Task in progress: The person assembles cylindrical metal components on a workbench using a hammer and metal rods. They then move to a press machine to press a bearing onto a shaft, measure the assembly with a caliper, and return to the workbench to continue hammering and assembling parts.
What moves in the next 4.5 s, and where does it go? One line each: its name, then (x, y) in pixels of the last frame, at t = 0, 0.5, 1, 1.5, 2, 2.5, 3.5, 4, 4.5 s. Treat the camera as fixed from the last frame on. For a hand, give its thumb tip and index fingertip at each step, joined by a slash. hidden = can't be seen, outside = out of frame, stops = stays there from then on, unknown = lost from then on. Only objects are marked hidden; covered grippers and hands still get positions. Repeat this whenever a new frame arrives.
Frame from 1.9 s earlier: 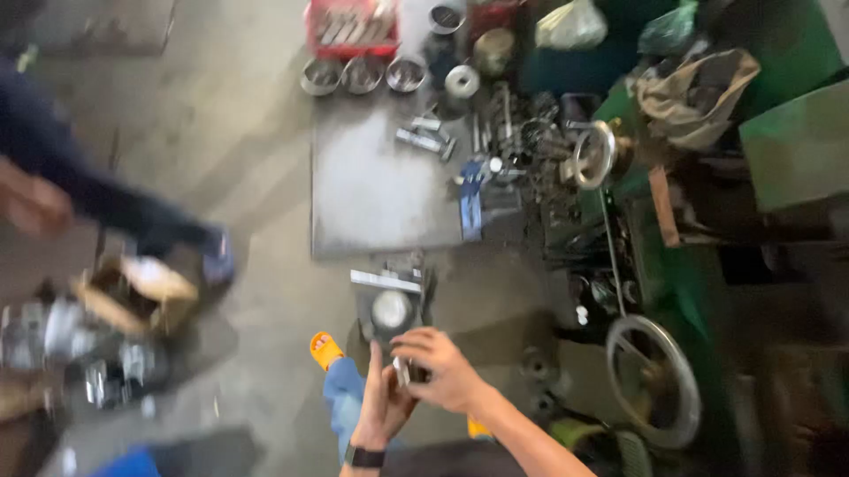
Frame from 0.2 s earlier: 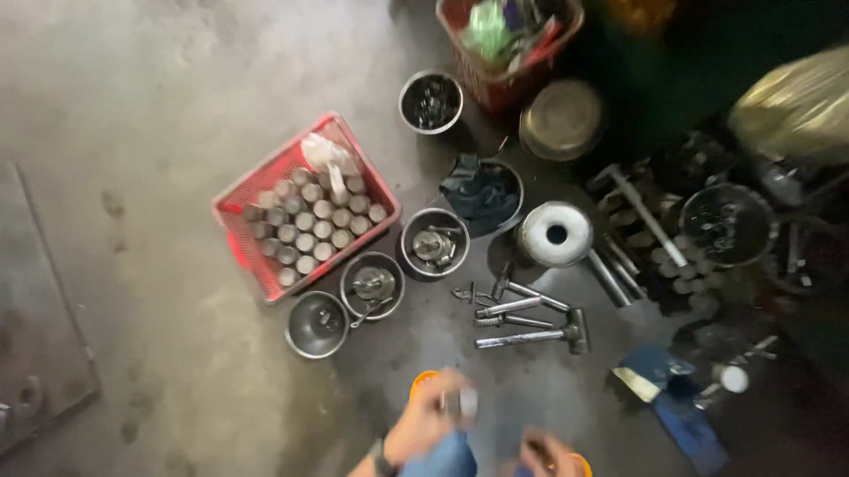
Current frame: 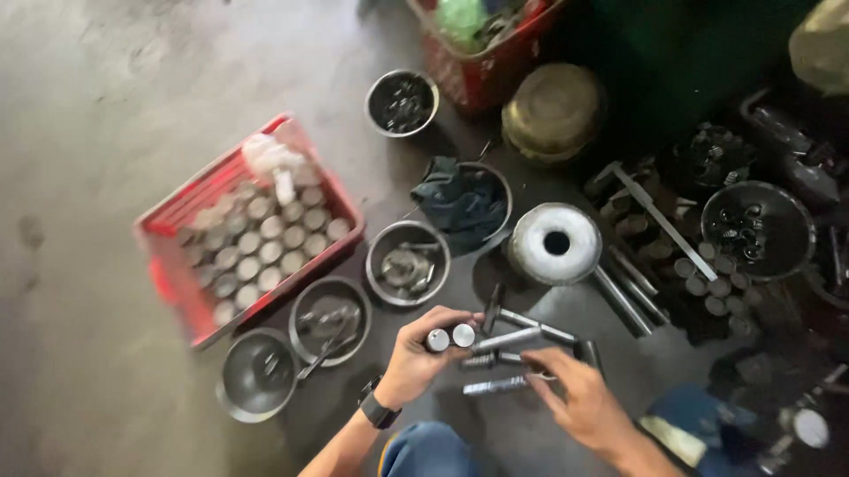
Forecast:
long thick steel tube: (621, 301) (621, 301) (621, 301) (621, 301) (621, 301) (621, 301) (637, 292) (631, 304) (652, 327)
short steel crank pin: (438, 341) (458, 371) (404, 376) (394, 410) (379, 308) (411, 299) hidden hidden hidden
short steel crank pin: (463, 335) (480, 360) (481, 338) (350, 313) hidden hidden (365, 319) stops
left hand: (471, 359)/(477, 322) (472, 377)/(478, 342) (413, 371)/(418, 367) (402, 415)/(402, 397) (384, 312)/(381, 301) (420, 305)/(412, 299) (481, 370)/(484, 367) (493, 339)/(498, 340) (492, 342)/(496, 345)
right hand: (531, 385)/(528, 359) (503, 334)/(469, 342) (472, 335)/(464, 330) (356, 331)/(353, 323) (459, 391)/(451, 373) (556, 430)/(559, 412) (616, 295)/(617, 295) (616, 300)/(615, 301) (575, 227)/(582, 197)

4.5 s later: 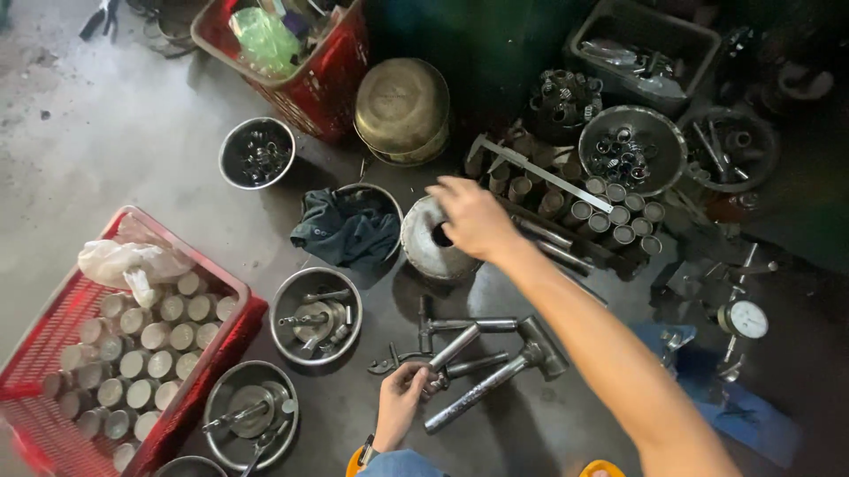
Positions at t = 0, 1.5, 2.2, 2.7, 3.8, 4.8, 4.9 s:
large steel hammer: (504, 375) (498, 374) (574, 360) (566, 363) stops
cylindrical steel anvil with centre hole: (442, 238) (442, 238) (455, 225) (449, 272) (441, 270) stops
small steel hammer: (451, 325) (451, 325) (451, 325) (451, 325) (435, 335) (385, 302) (385, 312)
smooth steel rod: (451, 348) (451, 340) (430, 356) (430, 356) (421, 379) (412, 334) (431, 326)
left hand: (425, 370)/(431, 371) (431, 344)/(429, 337) (414, 252)/(431, 246) (416, 296)/(418, 282) (411, 416)/(406, 409) (413, 357)/(414, 354) (417, 361)/(421, 360)
right hand: (450, 220)/(444, 188) (474, 387)/(486, 401) (583, 403)/(608, 399) (557, 389)/(568, 377) (474, 353)/(474, 338) (433, 349)/(438, 343) (439, 355)/(444, 351)

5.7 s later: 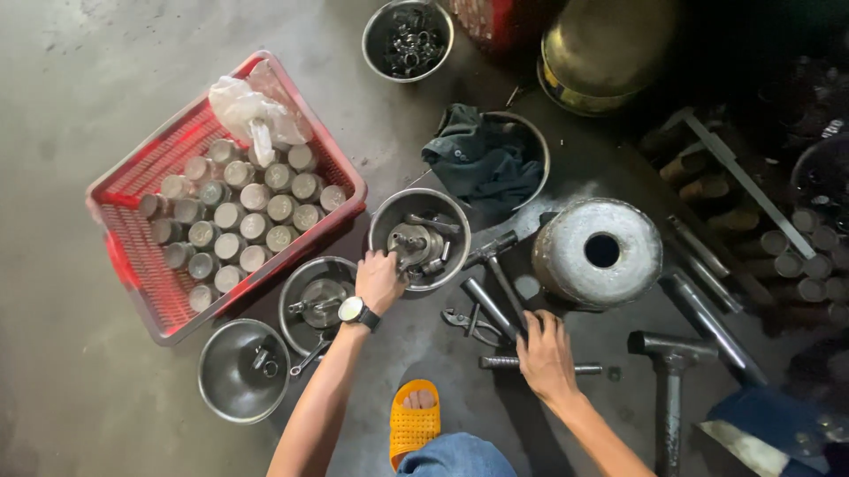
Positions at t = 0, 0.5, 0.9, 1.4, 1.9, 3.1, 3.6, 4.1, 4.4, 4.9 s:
smooth steel rod: (491, 310) (492, 312) (514, 300) (514, 327) stops
crankshaft half (steel disc with shaft): (409, 244) (408, 242) (464, 267) (746, 285) (593, 260) (602, 278) stops
left hand: (406, 274)/(393, 259) (401, 248)/(405, 231) (437, 287)/(448, 262) (554, 243)/(572, 203) (554, 257)/(565, 229) (536, 232)/(514, 203) (499, 249)/(524, 248) (449, 302)/(458, 295) (516, 355)/(519, 348) (489, 383)/(497, 389)
right hand: (520, 339)/(527, 312) (516, 348)/(519, 327) (541, 332)/(519, 292) (761, 324)/(764, 251) (581, 289)/(616, 231) (662, 291)/(700, 251) (678, 324)/(678, 321) (759, 326)/(780, 334) (728, 329)/(734, 328) (560, 352)/(559, 345)

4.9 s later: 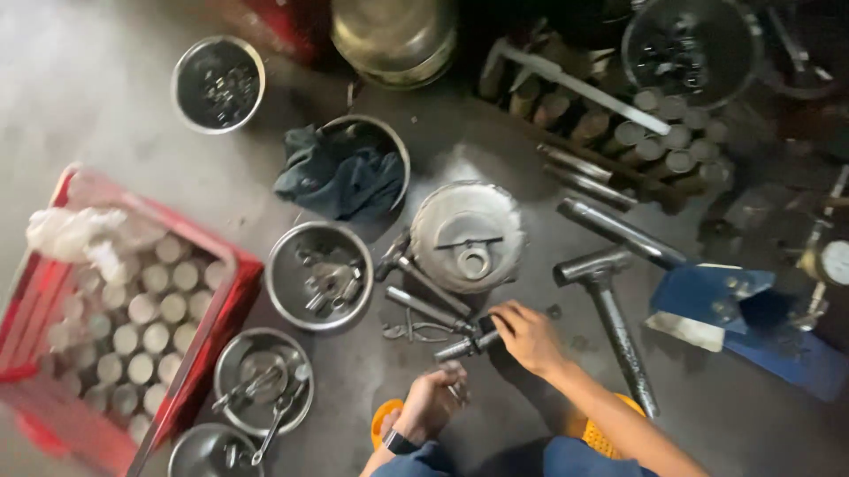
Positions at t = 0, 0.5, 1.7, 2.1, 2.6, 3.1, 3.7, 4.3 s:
short ribbed steel shaft: (454, 351) (449, 387) (468, 401) (469, 400) (516, 243) (477, 234) (574, 265) (529, 326)
left hand: (453, 369)/(462, 371) (385, 307)/(388, 288) (474, 241)/(471, 229) (475, 241)/(472, 230) (478, 251)/(475, 236) (460, 262)/(474, 238) (454, 324)/(450, 316) (535, 345)/(526, 325)
right hand: (491, 318)/(490, 311) (450, 394)/(446, 378) (458, 398)/(456, 391) (460, 396)/(457, 390) (506, 253)/(504, 237) (466, 240)/(471, 211) (552, 263)/(558, 252) (546, 314)/(544, 311)

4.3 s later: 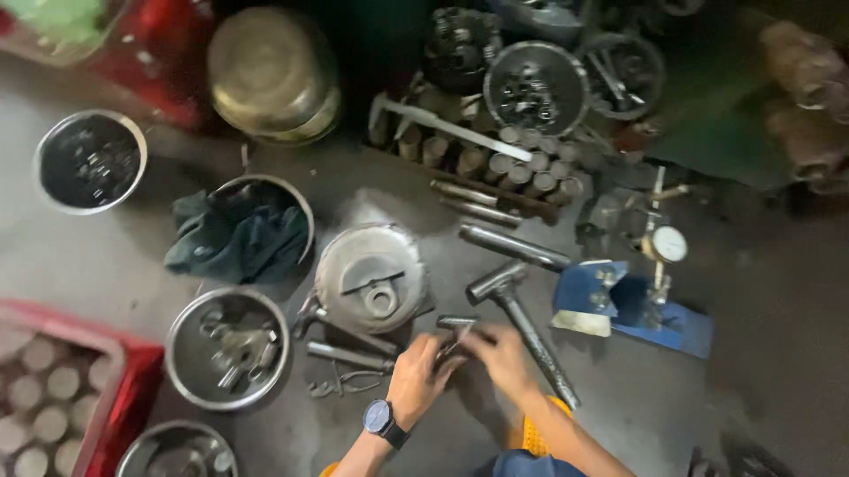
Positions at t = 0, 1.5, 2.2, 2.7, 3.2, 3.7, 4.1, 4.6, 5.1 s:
short steel crank pin: hidden hidden hidden (242, 370) (388, 358) (417, 364) (421, 352) (425, 339) (405, 309)
short ribbed steel shaft: (451, 347) (444, 327) (444, 327) (444, 327) (444, 327) (444, 327) (444, 327) (444, 327) hidden
left hand: (458, 364)/(446, 347) (397, 312)/(339, 222) (319, 379)/(293, 360) (251, 380)/(246, 376) (377, 392)/(359, 353) (383, 349)/(367, 316) (393, 311)/(347, 233) (391, 308)/(342, 227) (394, 333)/(351, 257)
right hand: (465, 332)/(465, 330) (463, 339)/(459, 328) (445, 359)/(438, 351) (430, 369)/(422, 362) (404, 375)/(391, 346) (425, 388)/(410, 351) (426, 371)/(415, 339) (432, 357)/(422, 325) (415, 327)/(405, 286)

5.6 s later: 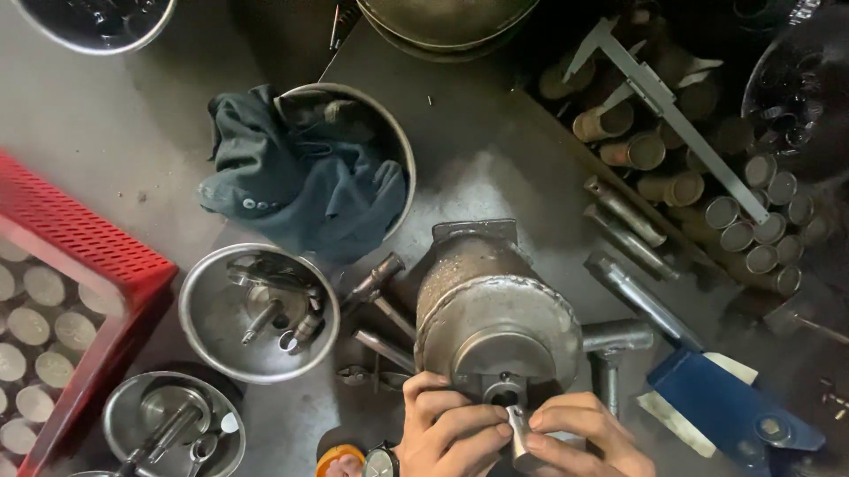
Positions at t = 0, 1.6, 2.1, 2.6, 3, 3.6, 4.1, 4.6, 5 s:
large steel hammer: (605, 371) (605, 371) (605, 371) (605, 371) (605, 371) (627, 367) outside outside outside
short steel crank pin: (520, 435) (516, 413) (514, 412) (522, 420) (512, 405) (512, 405) (515, 396) stops
left hand: (511, 437)/(508, 428) (511, 417)/(515, 414) (511, 419)/(498, 412) (501, 415)/(507, 409) (493, 430)/(505, 394) (504, 411)/(498, 395) (510, 410)/(501, 388) (522, 412)/(518, 385) (518, 406)/(521, 379)

